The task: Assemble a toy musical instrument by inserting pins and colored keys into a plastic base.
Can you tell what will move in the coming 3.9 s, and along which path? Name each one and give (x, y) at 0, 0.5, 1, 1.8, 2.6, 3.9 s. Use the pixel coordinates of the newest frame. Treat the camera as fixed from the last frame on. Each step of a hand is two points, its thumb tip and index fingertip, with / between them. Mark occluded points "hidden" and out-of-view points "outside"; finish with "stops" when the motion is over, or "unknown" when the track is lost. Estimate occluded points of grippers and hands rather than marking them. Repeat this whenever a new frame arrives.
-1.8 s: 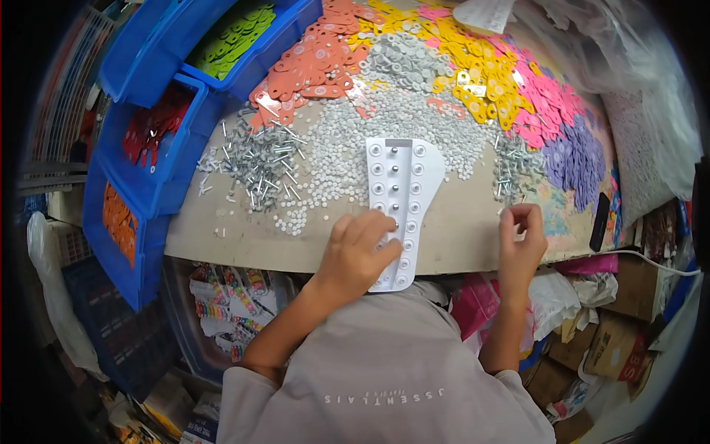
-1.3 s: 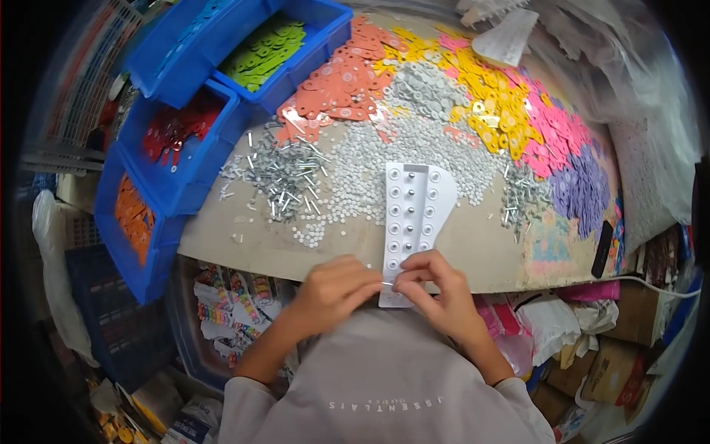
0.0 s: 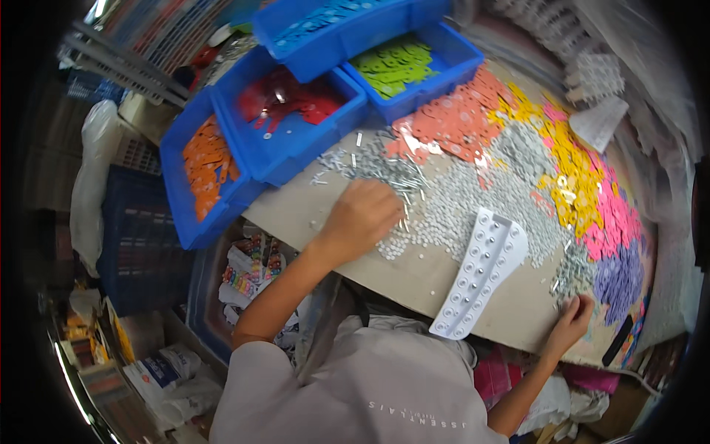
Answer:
silver metal pin: hidden hidden hidden hidden (405, 224) (448, 321)
left hand: (390, 212)/(390, 206) (256, 87)/(255, 84) (263, 78)/(260, 83) (388, 226)/(396, 219) (398, 222)/(401, 218) (434, 339)/(447, 329)
right hand: (578, 299)/(578, 299) (533, 298)/(536, 295) (534, 296)/(536, 293) (527, 300)/(531, 298) (457, 320)/(463, 318) (474, 316)/(477, 308)

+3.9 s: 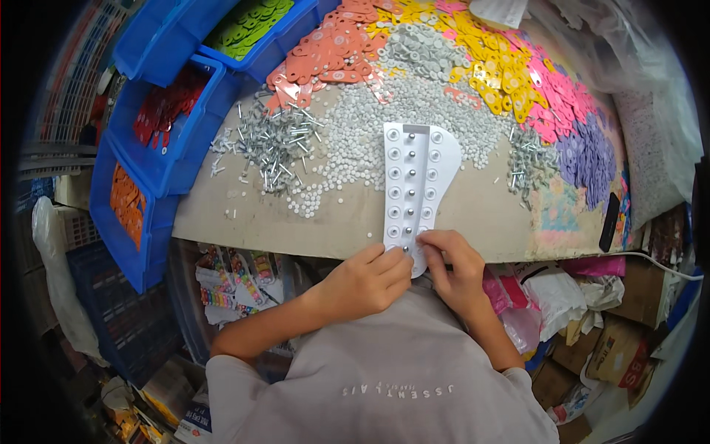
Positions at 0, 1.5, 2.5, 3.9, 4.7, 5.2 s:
white plastic ring: hidden hidden (435, 53) (392, 117) stops
white plastic ring: hidden (449, 71) (443, 116) (435, 120) stops
white plastic ring: hidden hidden hidden hidden (393, 44) (399, 139)
white plastic ring: hidden hidden hidden hidden (449, 78) (442, 137)
left hand: (398, 285)/(407, 270) (430, 70)/(422, 70) (432, 65)/(433, 65) (388, 125)/(391, 116) (390, 55)/(387, 52) (397, 145)/(396, 140)
right hand: (432, 246)/(430, 237) (453, 85)/(453, 78) (453, 123)/(453, 119) (445, 130)/(445, 126) (452, 83)/(455, 81) (450, 140)/(452, 137)

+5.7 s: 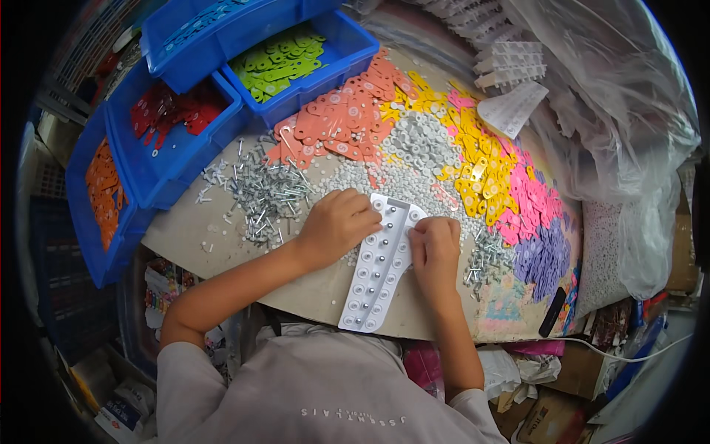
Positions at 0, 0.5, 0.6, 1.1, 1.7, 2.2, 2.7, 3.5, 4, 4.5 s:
white plastic ring: hidden hidden (404, 131) (398, 157) (376, 238) stops
white plastic ring: hidden hidden hidden (434, 173) (406, 243) stops
white plastic ring: hidden hidden hidden hidden hidden hidden (409, 151) (393, 218) (369, 255) (366, 253)
white plastic ring: hidden hidden hidden hidden hidden hidden hidden (433, 178) (396, 260) (396, 260)
left hand: (378, 229)/(374, 220) (396, 147)/(395, 142) (399, 143)/(399, 139) (389, 164)/(389, 159) (372, 246)/(371, 240) (369, 244)/(368, 238) (404, 156)/(403, 151) (387, 224)/(387, 217) (367, 261)/(368, 256) (374, 245)/(369, 236)
right hand: (413, 233)/(416, 230) (415, 234)/(419, 231) (433, 225)/(435, 222) (436, 181)/(437, 179) (414, 247)/(414, 243) (402, 250)/(405, 246) (436, 182)/(438, 177) (433, 185)/(438, 183) (400, 268)/(401, 262) (400, 266)/(401, 261)

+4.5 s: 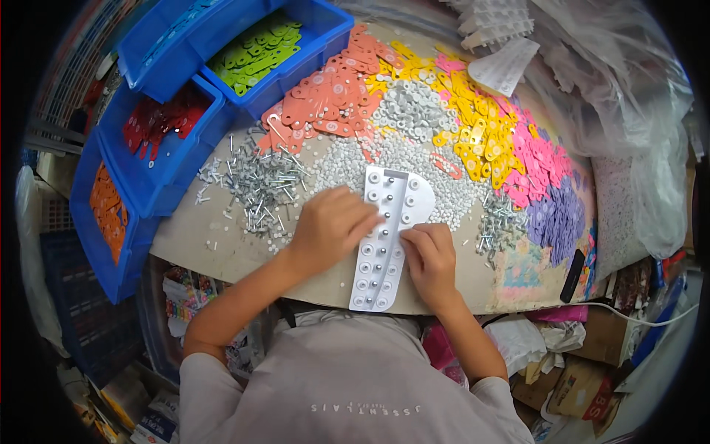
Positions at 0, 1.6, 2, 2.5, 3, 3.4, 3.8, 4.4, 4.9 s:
white plastic ring: hidden (377, 223) (371, 248) stops
white plastic ring: hidden (431, 145) (397, 252) stops
white plastic ring: hidden hidden hidden hidden (402, 121) (385, 160) (370, 265) (366, 266) (363, 266)
white plastic ring: hidden hidden hidden hidden hidden (419, 134) (448, 178) (397, 268) (394, 271)
left hand: (376, 222)/(370, 213) (371, 224)/(370, 216) (366, 254)/(366, 248) (374, 226)/(370, 215) (397, 128)/(401, 122) (375, 168)/(378, 157) (364, 270)/(364, 264) (365, 271)/(363, 265) (364, 194)/(362, 187)
right hand: (407, 241)/(407, 235) (430, 157)/(432, 149) (403, 259)/(405, 252) (401, 255)/(404, 251) (424, 145)/(424, 137) (419, 141)/(423, 137) (451, 186)/(454, 181) (404, 271)/(405, 266) (401, 275)/(401, 271)

